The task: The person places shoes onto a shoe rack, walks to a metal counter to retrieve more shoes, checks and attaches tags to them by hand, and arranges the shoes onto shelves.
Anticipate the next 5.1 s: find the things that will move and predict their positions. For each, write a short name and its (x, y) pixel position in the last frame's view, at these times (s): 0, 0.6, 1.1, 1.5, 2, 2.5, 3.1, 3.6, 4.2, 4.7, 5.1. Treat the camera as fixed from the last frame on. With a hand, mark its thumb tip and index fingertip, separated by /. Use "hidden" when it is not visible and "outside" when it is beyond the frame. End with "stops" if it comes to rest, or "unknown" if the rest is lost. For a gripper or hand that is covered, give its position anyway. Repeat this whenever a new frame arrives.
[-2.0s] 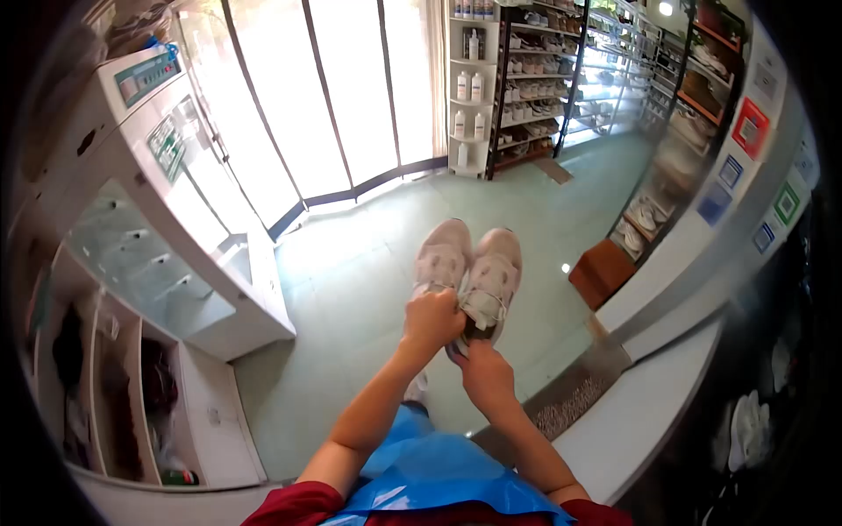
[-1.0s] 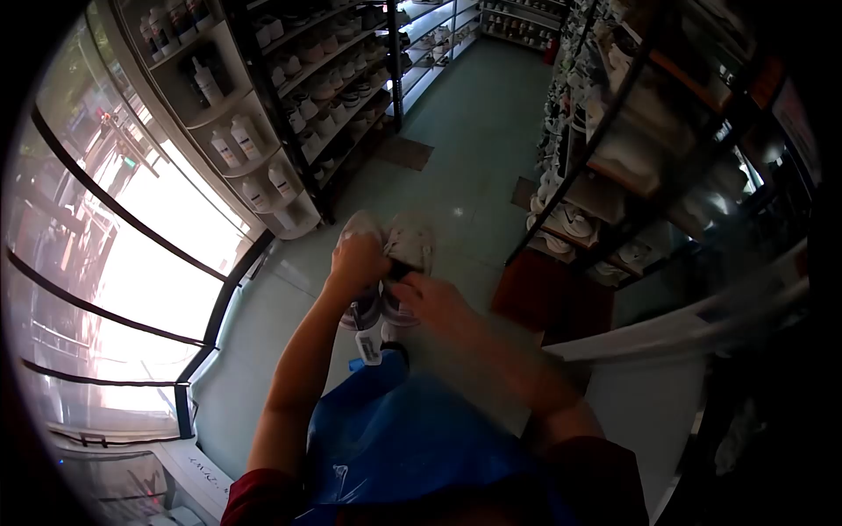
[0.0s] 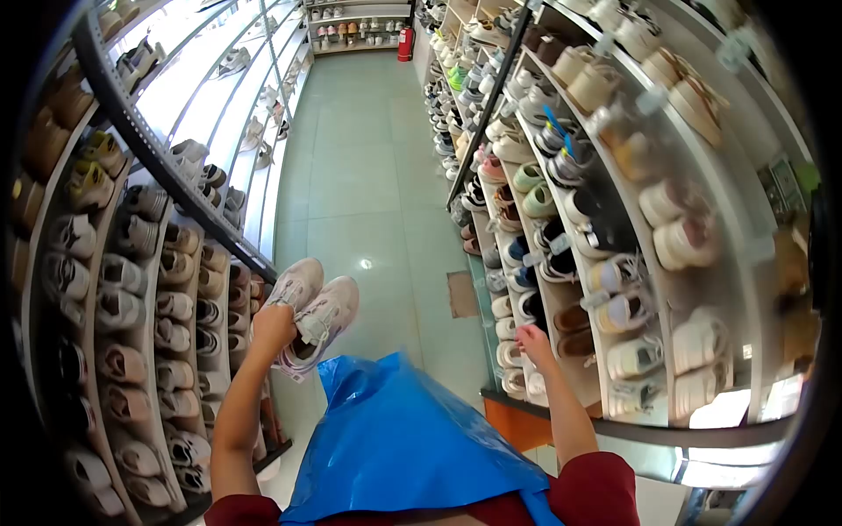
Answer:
pair of white and purple sneakers: (313, 313) (286, 207) (284, 216) (272, 244) (271, 254) (311, 217) (639, 154) (738, 172) (747, 173) (743, 180) (738, 187)
left hand: (289, 323)/(286, 322) (277, 215)/(274, 213) (273, 223)/(271, 223) (266, 253)/(264, 253) (265, 264)/(261, 266) (303, 220)/(299, 218) (621, 107)/(614, 97) (754, 148)/(750, 132) (764, 166)/(760, 151) (762, 176)/(752, 165) (760, 167)/(752, 156)
right hand: (518, 330)/(516, 332) (447, 419)/(450, 421) (436, 280)/(434, 284) (426, 328)/(424, 331) (428, 289)/(426, 296) (407, 356)/(404, 364) (381, 434)/(378, 435) (360, 434)/(356, 438) (391, 429)/(384, 431) (435, 432)/(430, 435) (772, 321)/(796, 368)

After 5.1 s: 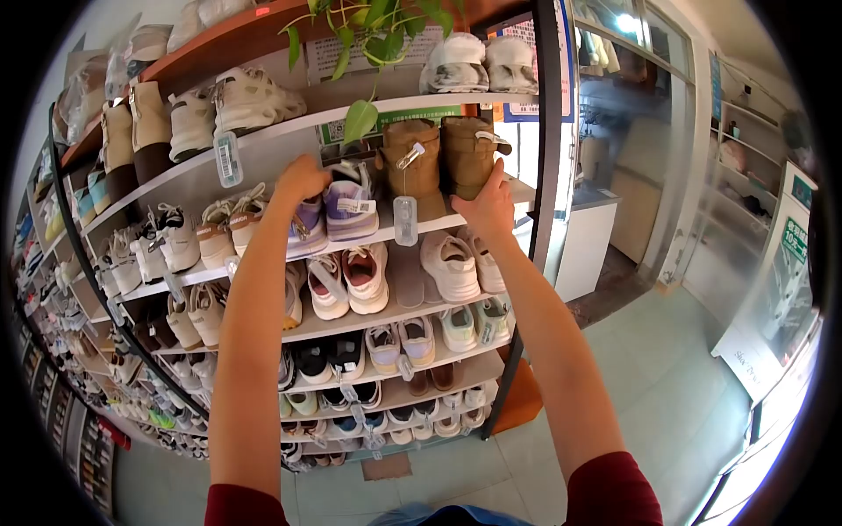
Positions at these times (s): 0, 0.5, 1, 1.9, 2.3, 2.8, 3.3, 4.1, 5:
pair of white and purple sneakers: (333, 210) (334, 209) (335, 209) (340, 212) (350, 208) (344, 205) (344, 202) (331, 204) (342, 205)
brown boot with tag: (412, 160) (412, 160) (412, 160) (425, 166) (429, 167) (439, 165) stops
brown boot: (470, 158) (494, 159) (490, 159) (498, 162) stops
left hand: (323, 174)/(311, 178) (327, 181)/(316, 181) (327, 182)/(315, 179) (329, 180)/(317, 178) (344, 175)/(331, 176) (317, 172)/(311, 160) (327, 245)/(291, 188) (285, 244)/(252, 211) (338, 339)/(323, 320)
right hand: (457, 200)/(504, 162) (489, 195)/(525, 163) (481, 190)/(520, 154) (432, 154)/(446, 136) (434, 162)/(457, 138) (365, 208)/(385, 152) (359, 229)/(355, 174) (349, 226)/(347, 176) (427, 369)/(412, 351)

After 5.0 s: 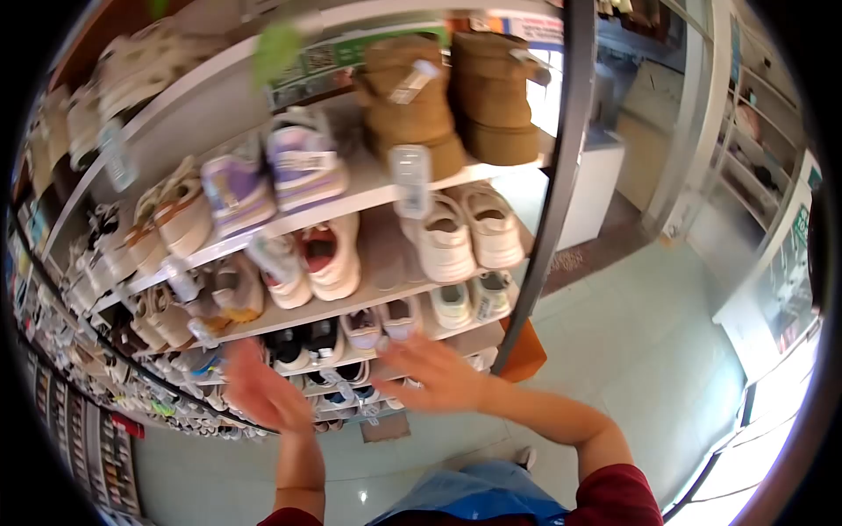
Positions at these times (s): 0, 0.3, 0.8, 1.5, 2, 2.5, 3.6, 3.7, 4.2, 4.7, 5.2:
pair of white Nike sneakers: hidden hidden (525, 119) (525, 119) (525, 119) (528, 119) (599, 129) stops
left hand: (277, 377)/(256, 353) (520, 338)/(512, 317) (409, 338)/(385, 345) (621, 172)/(617, 171) (610, 147)/(607, 149) (535, 107)/(532, 107) (608, 126)/(609, 125) (611, 127)/(611, 127) (599, 120)/(597, 121) stops
right hand: (404, 386)/(382, 371) (598, 436)/(603, 418) (663, 296)/(659, 288) (696, 312)/(695, 315) (644, 161)/(644, 162) (605, 131)/(606, 128) stops

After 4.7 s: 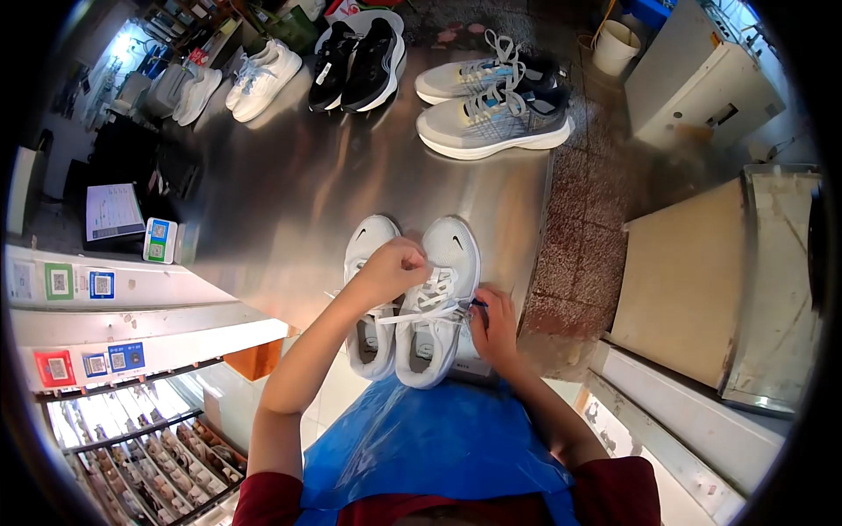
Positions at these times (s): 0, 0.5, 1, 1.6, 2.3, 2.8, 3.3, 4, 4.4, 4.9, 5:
pair of white sneakers with blue laces: (263, 79) (263, 79) (263, 79) (263, 79) (263, 79) (263, 79) (263, 79) (255, 84) (280, 215) (281, 243) (275, 240)
left hand: (429, 272)/(420, 273) (421, 285)/(418, 280) (387, 380)/(382, 361) (380, 381)/(400, 355) (320, 325)/(329, 301) (278, 145)/(285, 137) (272, 80)/(274, 74) (256, 76)/(260, 68) (242, 243)/(243, 244) (241, 271)/(243, 270) (255, 250)/(259, 242)
right hand: (474, 311)/(479, 292) (474, 315)/(478, 293) (478, 346)/(478, 320) (407, 420)/(391, 390) (483, 358)/(475, 351) (497, 305)/(511, 263) (495, 307)/(520, 255) (505, 309)/(529, 256) (503, 307)/(528, 250) stops

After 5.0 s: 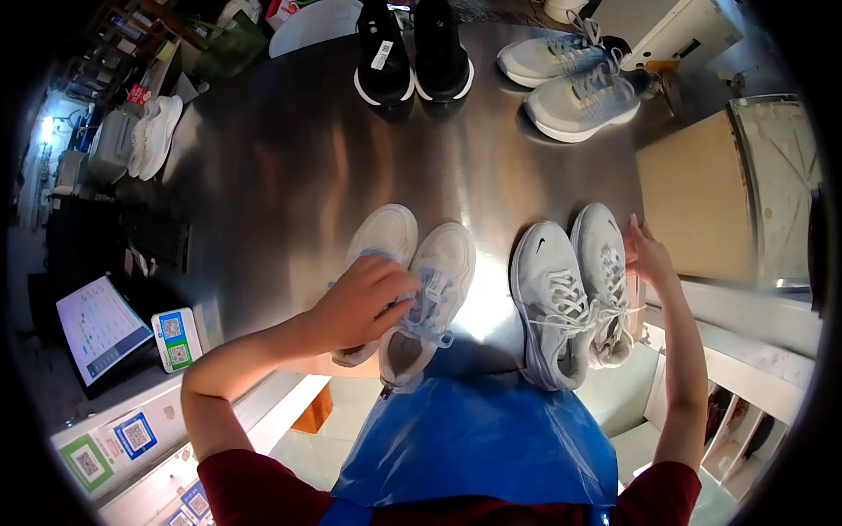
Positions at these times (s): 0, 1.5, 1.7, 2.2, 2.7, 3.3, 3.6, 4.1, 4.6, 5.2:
pair of white sneakers with blue laces: (407, 289) (410, 294) (413, 294) (402, 294) (402, 374) outside outside outside (229, 523) (198, 509)
left hand: (406, 316)/(413, 304) (419, 292)/(417, 290) (402, 301)/(408, 289) (400, 405)/(398, 369) (412, 475)/(392, 441) outside outside outside outside outside/(211, 519)
right hand: (630, 272)/(632, 215) (630, 272)/(633, 214) (629, 271)/(632, 214) (628, 268)/(634, 212) (622, 259)/(626, 224) outside/(342, 524) outside outside outside/(226, 525) (194, 517)/(193, 510)

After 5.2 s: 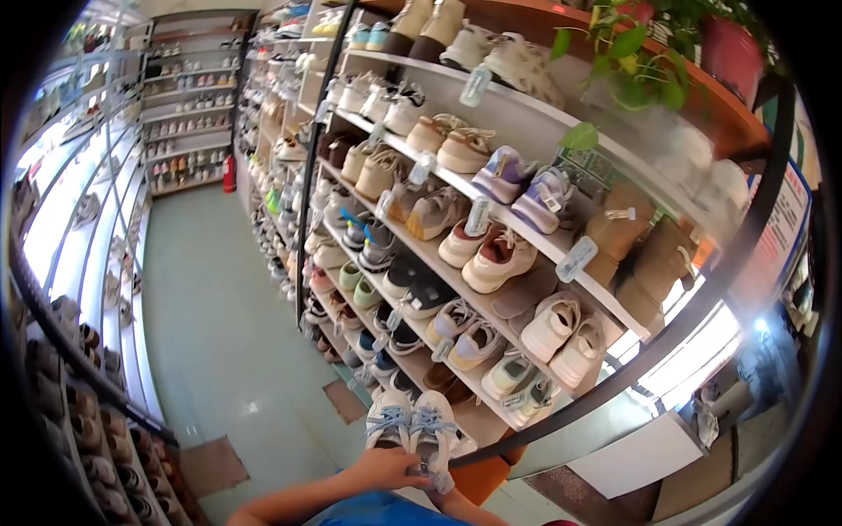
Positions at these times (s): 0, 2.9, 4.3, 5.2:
pair of white sneakers with blue laces: (412, 431) (597, 87) (599, 97) hidden
green trailing plant vines: (621, 68) (659, 45) (613, 29) hidden
left hand: (428, 485)/(411, 470) (606, 70)/(592, 71) (574, 113)/(579, 76) outside

